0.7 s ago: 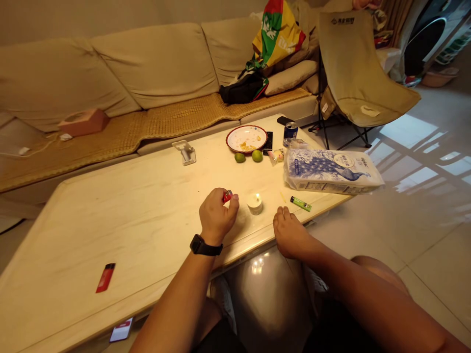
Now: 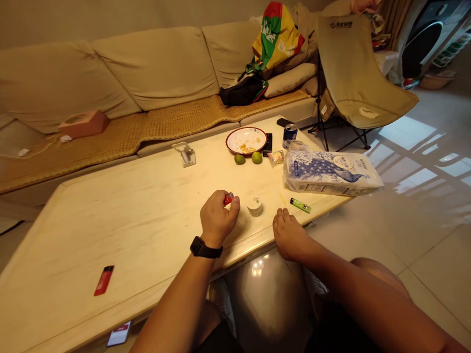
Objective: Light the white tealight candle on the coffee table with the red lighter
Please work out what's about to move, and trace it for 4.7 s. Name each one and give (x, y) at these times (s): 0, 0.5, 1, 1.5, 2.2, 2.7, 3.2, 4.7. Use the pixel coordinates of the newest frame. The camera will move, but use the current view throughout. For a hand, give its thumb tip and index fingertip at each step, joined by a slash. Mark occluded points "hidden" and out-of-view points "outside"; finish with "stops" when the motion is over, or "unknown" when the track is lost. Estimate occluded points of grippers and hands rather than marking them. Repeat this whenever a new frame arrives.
red lighter: (227, 199) (235, 200) (238, 200) (248, 201) (225, 195) (220, 197) (226, 199) (234, 198)
left hand: (234, 197)/(230, 204) (241, 199)/(236, 205) (244, 199)/(239, 206) (252, 201)/(247, 205) (230, 195)/(231, 199) (226, 195)/(227, 201) (233, 196)/(231, 201) (241, 198)/(236, 204)

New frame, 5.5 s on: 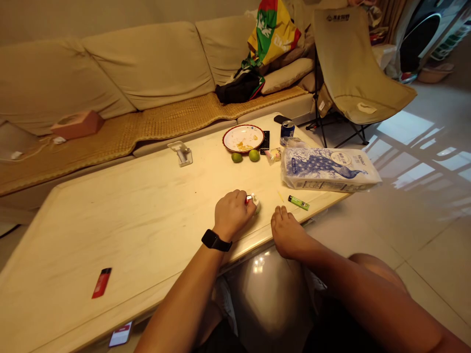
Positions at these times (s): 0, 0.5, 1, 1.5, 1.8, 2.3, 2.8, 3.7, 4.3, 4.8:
red lighter: (247, 200) (244, 199) (207, 200) (205, 204) (208, 202) (213, 200) (223, 191) (245, 200) (247, 200) (223, 197)
left hand: (250, 200)/(246, 203) (247, 199)/(242, 203) (199, 189)/(211, 199) (199, 192)/(210, 203) (201, 193)/(212, 203) (207, 191)/(217, 201) (224, 190)/(227, 200) (249, 201)/(243, 204) (250, 200)/(246, 204) (229, 195)/(229, 203)

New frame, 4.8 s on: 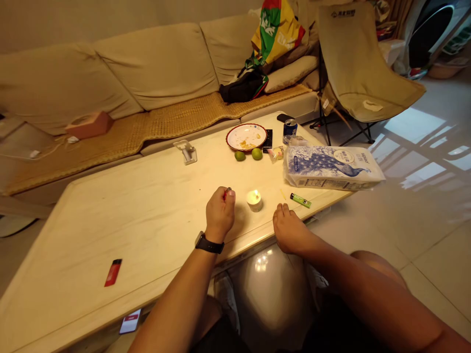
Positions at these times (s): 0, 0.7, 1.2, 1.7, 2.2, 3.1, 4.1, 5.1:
red lighter: (226, 194) (223, 200) (226, 200) (228, 201) (229, 200) (231, 200) (247, 198) (222, 190)
left hand: (232, 192)/(232, 200) (229, 197)/(227, 205) (233, 197)/(230, 204) (236, 199)/(232, 204) (236, 199)/(233, 205) (238, 199)/(233, 205) (251, 198)/(246, 202) (221, 190)/(226, 199)
right hand: (279, 235)/(277, 211) (274, 233)/(277, 233) stops

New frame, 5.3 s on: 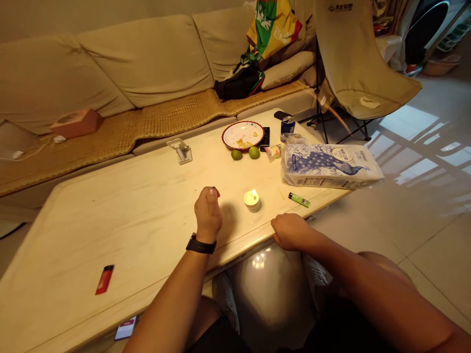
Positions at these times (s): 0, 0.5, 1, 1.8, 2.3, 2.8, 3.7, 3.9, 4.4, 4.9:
red lighter: (216, 191) (216, 190) (228, 194) (246, 198) (246, 199) (232, 197) (201, 194) (202, 194) (201, 194) (207, 193)
left hand: (210, 190)/(219, 199) (210, 189)/(218, 198) (214, 190)/(221, 199) (250, 199)/(244, 202) (249, 200)/(245, 203) unknown

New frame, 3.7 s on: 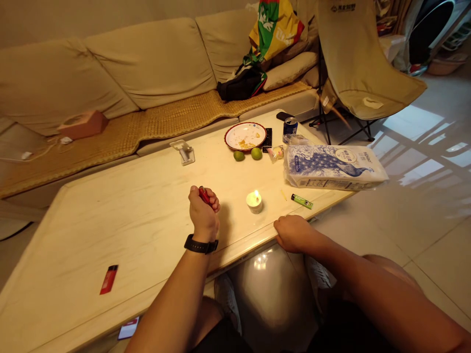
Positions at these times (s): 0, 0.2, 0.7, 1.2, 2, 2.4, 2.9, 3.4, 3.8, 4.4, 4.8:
red lighter: (205, 195) (205, 195) (204, 195) (210, 194) (249, 199) (232, 198) (205, 196) (203, 196) (204, 196) (241, 199) (249, 199)
left hand: (196, 185)/(211, 197) (195, 185)/(210, 196) (195, 184)/(210, 196) (205, 187)/(216, 198) (253, 200)/(248, 204) (223, 190)/(228, 199) (193, 186)/(211, 197) (192, 186)/(210, 198) (192, 186)/(210, 198) (245, 198)/(241, 204) (254, 200)/(249, 203)

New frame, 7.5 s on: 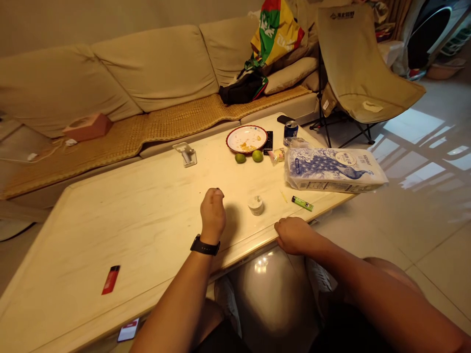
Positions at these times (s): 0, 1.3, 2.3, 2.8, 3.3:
red lighter: (219, 192) (217, 197) (203, 199) (204, 199) hidden
left hand: (218, 191)/(222, 200) (212, 189)/(220, 199) (198, 189)/(208, 197) (198, 190)/(209, 197) unknown

